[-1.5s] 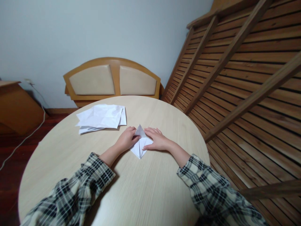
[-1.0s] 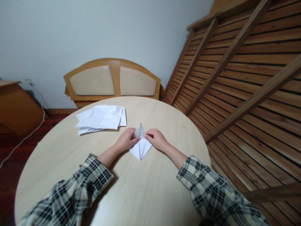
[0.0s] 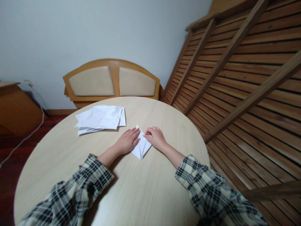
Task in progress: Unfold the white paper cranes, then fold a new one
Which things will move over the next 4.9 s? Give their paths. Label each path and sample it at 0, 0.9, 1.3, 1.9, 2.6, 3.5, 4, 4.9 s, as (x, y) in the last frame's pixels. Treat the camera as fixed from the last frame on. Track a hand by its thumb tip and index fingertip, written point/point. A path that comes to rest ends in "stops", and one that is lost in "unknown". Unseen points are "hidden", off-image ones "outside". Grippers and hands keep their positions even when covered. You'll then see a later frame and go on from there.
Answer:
partly folded white origami paper: (141, 143) (141, 143) (141, 143) (141, 143) (141, 143) (141, 141) (143, 132) (136, 126)
left hand: (140, 139)/(140, 132) (143, 145)/(140, 131) (144, 145)/(139, 131) (144, 145)/(139, 131) (144, 145)/(139, 131) (143, 143)/(139, 125) (145, 139)/(144, 126) (135, 130)/(137, 126)
right hand: (144, 135)/(146, 135) (143, 135)/(145, 136) (142, 136)/(145, 136) (141, 136)/(145, 136) (148, 135)/(145, 134) (144, 134)/(146, 135) (148, 129)/(150, 128) (146, 129)/(144, 124)

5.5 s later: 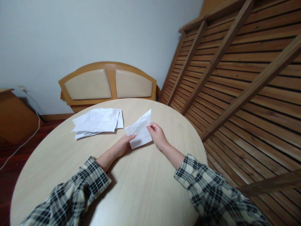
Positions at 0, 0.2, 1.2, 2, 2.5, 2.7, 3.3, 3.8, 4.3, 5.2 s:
partly folded white origami paper: (140, 131) (141, 134) (138, 136) (138, 138) (134, 136) (133, 135) (135, 131) (134, 132) (134, 133) (137, 137)
left hand: (137, 134)/(142, 129) (129, 126)/(139, 131) (134, 133)/(133, 136) (134, 131)/(129, 138) (130, 129)/(129, 134) (129, 128)/(127, 132) (135, 132)/(135, 129) (132, 132)/(133, 128) (133, 131)/(132, 126) (133, 148)/(138, 146)
right hand: (146, 126)/(148, 130) (146, 126)/(147, 130) (141, 132)/(142, 135) (142, 132)/(144, 137) (144, 132)/(141, 131) (142, 133)/(140, 129) (144, 131)/(145, 129) (144, 131)/(142, 131) (145, 135)/(139, 134) (142, 145)/(140, 143)

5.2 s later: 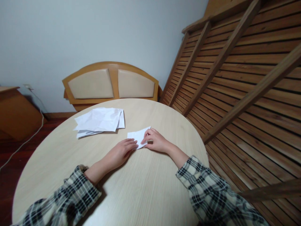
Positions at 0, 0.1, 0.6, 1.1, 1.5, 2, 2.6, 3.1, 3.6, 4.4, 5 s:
left hand: (133, 149)/(139, 147) (133, 149)/(139, 148) (129, 148)/(134, 148) (132, 149)/(130, 148) (131, 145)/(127, 147) (130, 143)/(127, 146) (127, 144)/(129, 143) (124, 145)/(130, 142) (137, 155)/(140, 145) stops
right hand: (143, 146)/(141, 144) (143, 146)/(140, 143) (145, 144)/(144, 144) (142, 143)/(145, 143) (142, 140)/(145, 143) (140, 140)/(145, 142) (140, 139)/(145, 141) (141, 140)/(145, 141) (142, 140)/(145, 140) (142, 140)/(144, 139) (144, 142)/(144, 142)

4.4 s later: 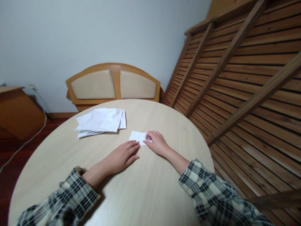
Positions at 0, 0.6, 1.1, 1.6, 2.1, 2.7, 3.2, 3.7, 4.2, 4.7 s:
right hand: (144, 141)/(146, 140) (146, 143)/(146, 143) (148, 143)/(145, 143) (150, 140)/(143, 140) (151, 141)/(145, 142) (151, 140)/(146, 144) (151, 140)/(147, 146) (152, 140)/(147, 145) (150, 140)/(145, 140) (143, 146)/(142, 142)

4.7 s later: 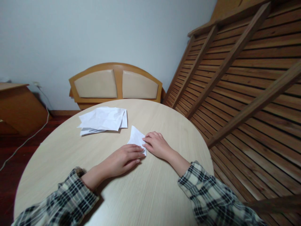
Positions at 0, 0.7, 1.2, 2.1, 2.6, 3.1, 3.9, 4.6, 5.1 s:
partly folded white origami paper: (137, 139) (136, 139) (138, 134) (140, 134) (140, 135) (139, 133) stops
left hand: (140, 162)/(147, 157) (130, 138)/(136, 139) (129, 134)/(138, 133) (131, 137)/(135, 136) (134, 139)/(135, 139) (135, 137)/(133, 138) (134, 136)/(136, 134) (134, 136)/(135, 137) (134, 136)/(134, 137)
right hand: (143, 145)/(142, 141) (143, 139)/(139, 137) (144, 134)/(140, 133) (146, 132)/(141, 131) (146, 132)/(141, 132) (142, 133)/(142, 135) (139, 136)/(143, 139) (140, 136)/(141, 135) (139, 135)/(142, 137)

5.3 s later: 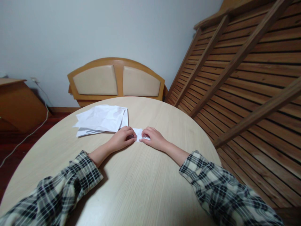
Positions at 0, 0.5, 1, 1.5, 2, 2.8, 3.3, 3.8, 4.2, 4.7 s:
left hand: (136, 139)/(136, 139) (136, 139)/(136, 139) (136, 139)/(136, 139) (135, 139)/(136, 139) (135, 139)/(135, 139) (135, 139)/(136, 139) (135, 139)/(135, 139) (136, 140)/(139, 133) (133, 139)/(137, 139) (128, 137)/(135, 138)
right hand: (140, 141)/(142, 138) (143, 140)/(142, 140) (146, 140)/(144, 139) (147, 142)/(144, 140) (151, 143)/(145, 140) (154, 143)/(146, 141) (150, 137)/(146, 137) (142, 136)/(142, 128) (148, 135)/(144, 130) (152, 134)/(148, 133)

